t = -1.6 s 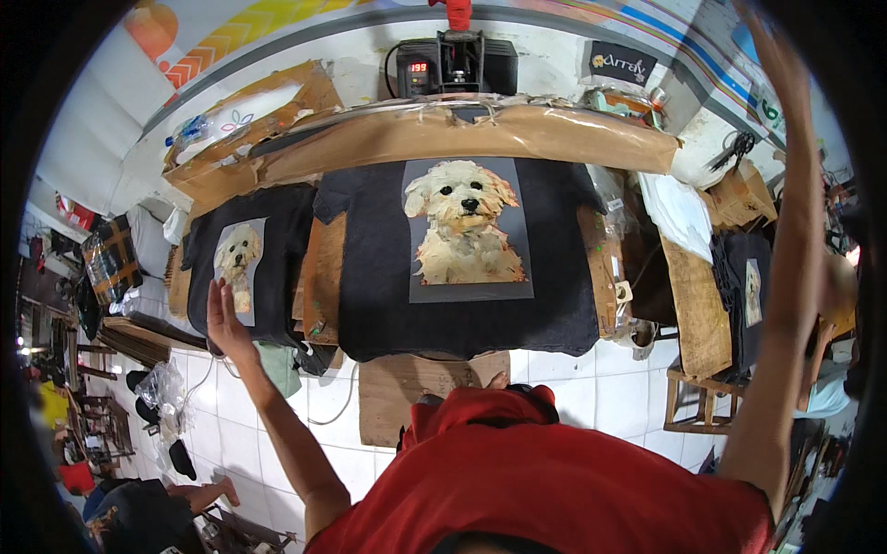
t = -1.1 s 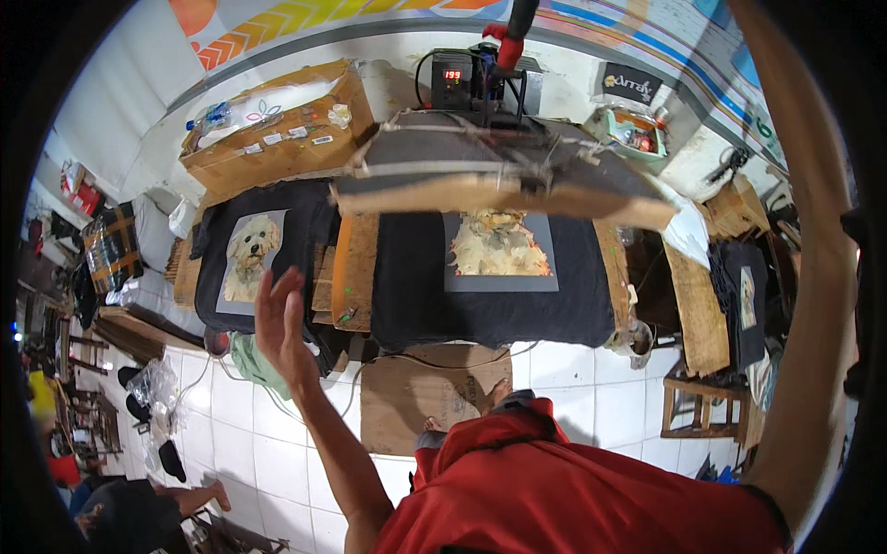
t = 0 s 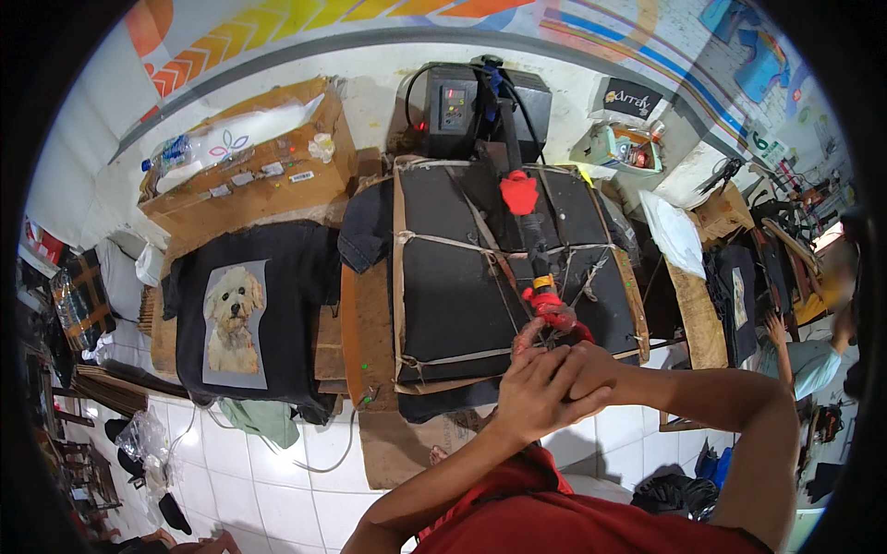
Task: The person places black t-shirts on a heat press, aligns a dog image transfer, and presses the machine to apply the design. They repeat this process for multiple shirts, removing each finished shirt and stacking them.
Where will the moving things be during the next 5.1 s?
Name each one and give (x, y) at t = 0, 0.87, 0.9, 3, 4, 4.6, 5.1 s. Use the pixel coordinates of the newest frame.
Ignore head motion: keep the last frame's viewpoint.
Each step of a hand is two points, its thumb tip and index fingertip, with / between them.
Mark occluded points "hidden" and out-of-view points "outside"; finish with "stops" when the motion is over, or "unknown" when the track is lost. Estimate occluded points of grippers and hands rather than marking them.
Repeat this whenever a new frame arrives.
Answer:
heat press lid with red-handled lever: (507, 266) (509, 265) (509, 265) hidden (433, 154) stops
large translucent transfer film: (236, 324) (236, 324) (236, 324) (236, 324) (228, 326) (236, 312) (227, 213)
left hand: (604, 391)/(587, 355) (569, 397)/(568, 372) (568, 399)/(568, 374) (285, 389)/(241, 388) (302, 396)/(255, 388) (301, 392)/(251, 389) (287, 353)/(250, 333)
right hand: (561, 407)/(553, 385) (550, 424)/(542, 414) (552, 425)/(544, 414) unknown

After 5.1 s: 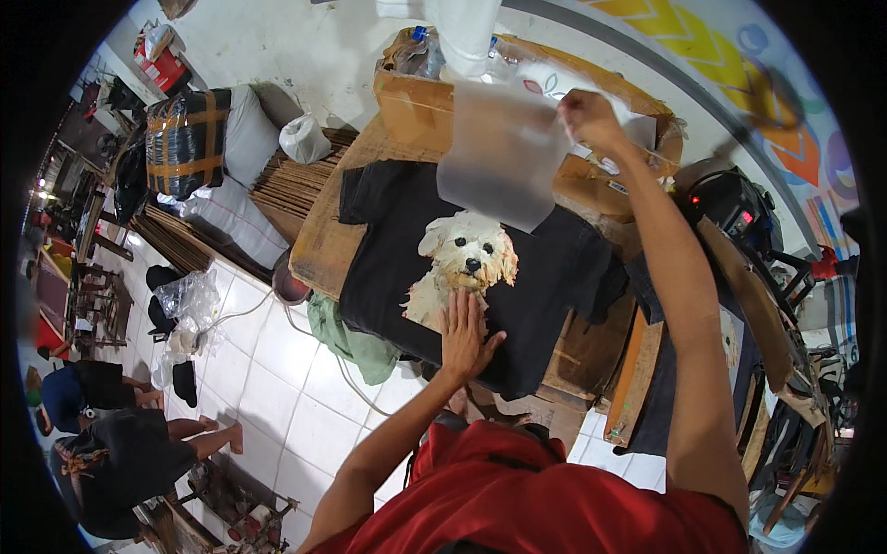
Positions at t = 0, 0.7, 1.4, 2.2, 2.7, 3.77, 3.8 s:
black t-shirt with dog print: (468, 274) (466, 274) (468, 278) (462, 285) (433, 309) (443, 307) (442, 307)
large translucent transfer film: (502, 155) (598, 108) hidden hidden hidden hidden hidden
left hand: (504, 335)/(467, 294) (446, 199)/(441, 175) (420, 180)/(423, 169) (379, 209)/(383, 204) (346, 327)/(360, 297) (342, 323)/(351, 304) (341, 322)/(350, 305)
right hand: (565, 109)/(561, 109) (624, 147)/(630, 135) (575, 235)/(573, 220) (558, 269)/(561, 262) (424, 328)/(428, 316) (500, 381)/(498, 358) (503, 384)/(499, 363)

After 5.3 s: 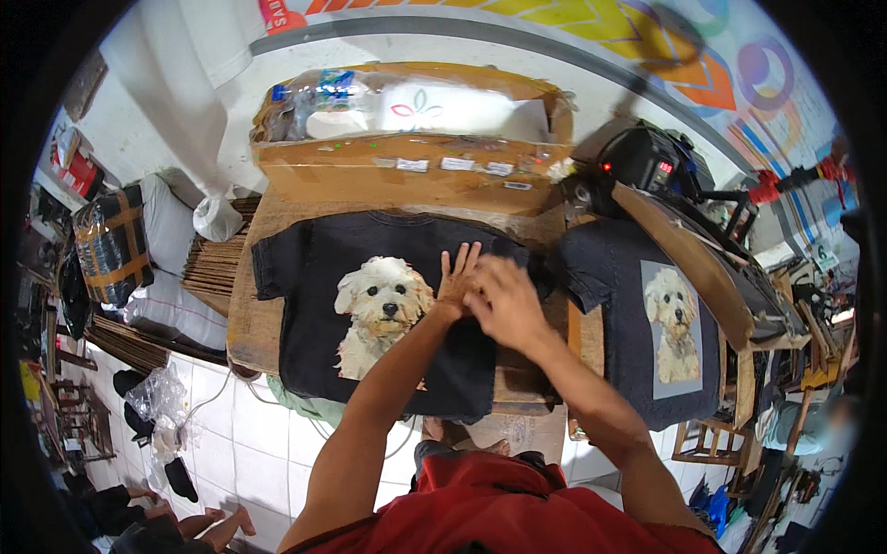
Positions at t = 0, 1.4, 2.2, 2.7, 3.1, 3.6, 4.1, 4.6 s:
heat press lid with red-handled lever: (718, 263) (837, 446) (718, 251) stops
black t-shirt with dog print: (658, 321) (672, 353) (602, 336) (640, 368) (524, 510) (355, 470) (400, 315) (396, 321)
left hand: (492, 294)/(490, 259) (589, 436)/(582, 423) (544, 270)/(527, 242) (559, 353)/(547, 344) (292, 536)/(277, 530) (132, 411)/(127, 398) (304, 220)/(300, 215) (297, 366)/(287, 363)
right hand: (478, 297)/(481, 275) (770, 529)/(769, 522) (686, 286)/(692, 270) (727, 339)/(732, 335) (717, 432)/(721, 416) (604, 397)/(605, 390) (518, 243)/(524, 236) (465, 266)/(460, 239)

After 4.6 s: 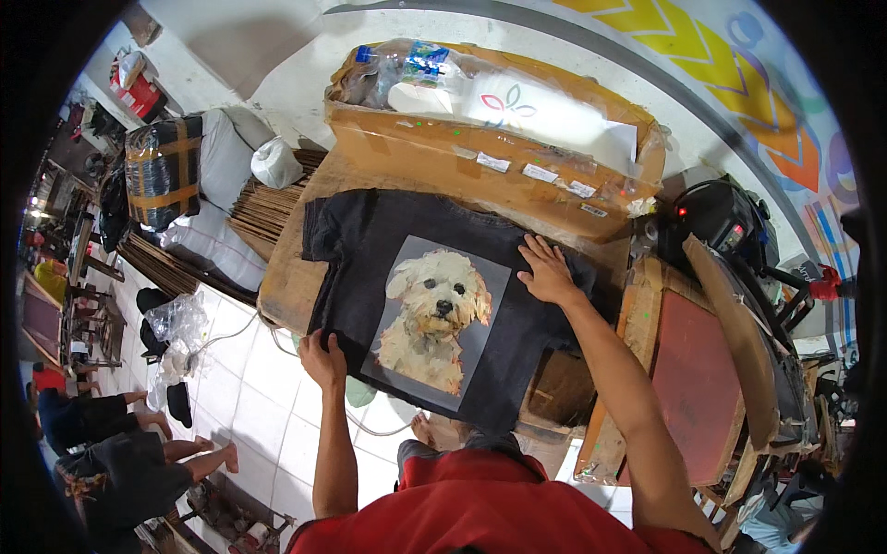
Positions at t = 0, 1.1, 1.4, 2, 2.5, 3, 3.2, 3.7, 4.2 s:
black t-shirt with dog print: (437, 312) (496, 373) stops
left hand: (326, 332)/(316, 327) (462, 428)/(449, 412) (521, 478)/(521, 464) (581, 482)/(581, 471) outside outside outside outside (625, 546)/(629, 542)
right hand: (520, 275)/(521, 246) (616, 550)/(623, 547) outside outside outside outside outside outside outside

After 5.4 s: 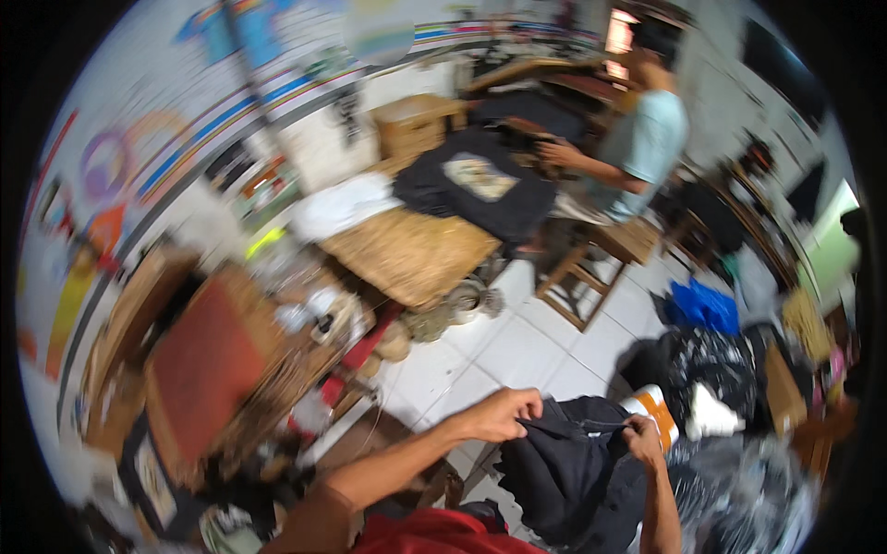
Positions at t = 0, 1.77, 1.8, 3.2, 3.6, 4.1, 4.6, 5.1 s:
plain black t-shirt: (582, 464) (248, 415) (246, 418) (247, 389) (227, 396) (245, 390) (245, 391) (223, 390)
left hand: (523, 434)/(533, 422) (182, 452)/(180, 450) (180, 454)/(178, 452) (154, 385)/(147, 380) (197, 444)/(177, 433) (190, 356)/(175, 354) (188, 362)/(172, 358) (203, 444)/(180, 437)
right hand: (623, 436)/(622, 434) (267, 341)/(265, 334) (263, 341)/(261, 334) (247, 274)/(242, 267) (255, 369)/(251, 346) (209, 335)/(211, 316) (205, 335)/(209, 308) (248, 376)/(253, 341)

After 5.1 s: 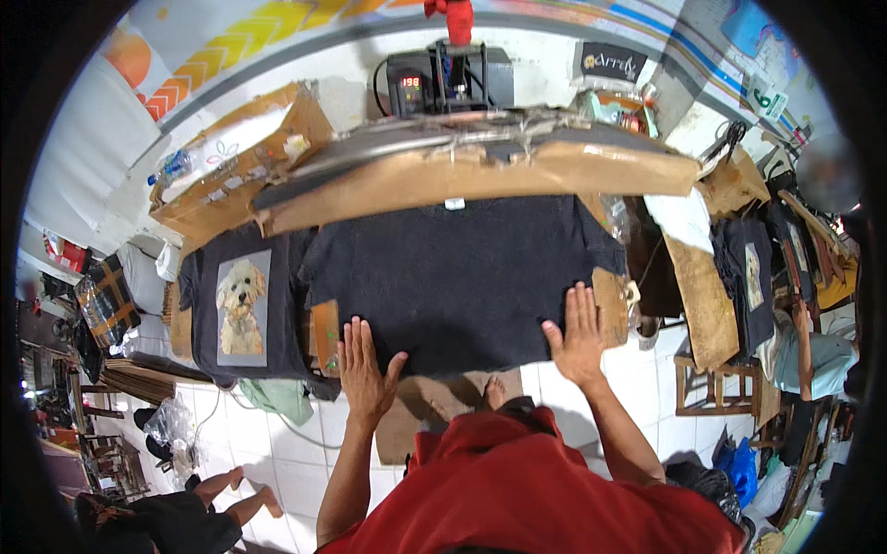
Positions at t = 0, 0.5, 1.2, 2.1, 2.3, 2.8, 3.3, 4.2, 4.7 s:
small dog face transfer sheet: hidden hidden (598, 273) (596, 270) (600, 267) (613, 249) (608, 263) (519, 271) (513, 256)
left hand: (409, 348)/(367, 313) (387, 355)/(359, 326) (399, 348)/(370, 337) (421, 356)/(396, 341) (420, 359)/(397, 343) (600, 324)/(584, 268) (529, 344)/(524, 315) (498, 277)/(487, 237) (510, 283)/(508, 220)
right hand: (544, 317)/(572, 283) (613, 309)/(622, 295) (605, 277)/(612, 265) (606, 273)/(604, 262) (613, 265)/(611, 260) (635, 260)/(637, 259) (618, 259)/(618, 254) (540, 268)/(547, 255) (537, 251)/(544, 240)

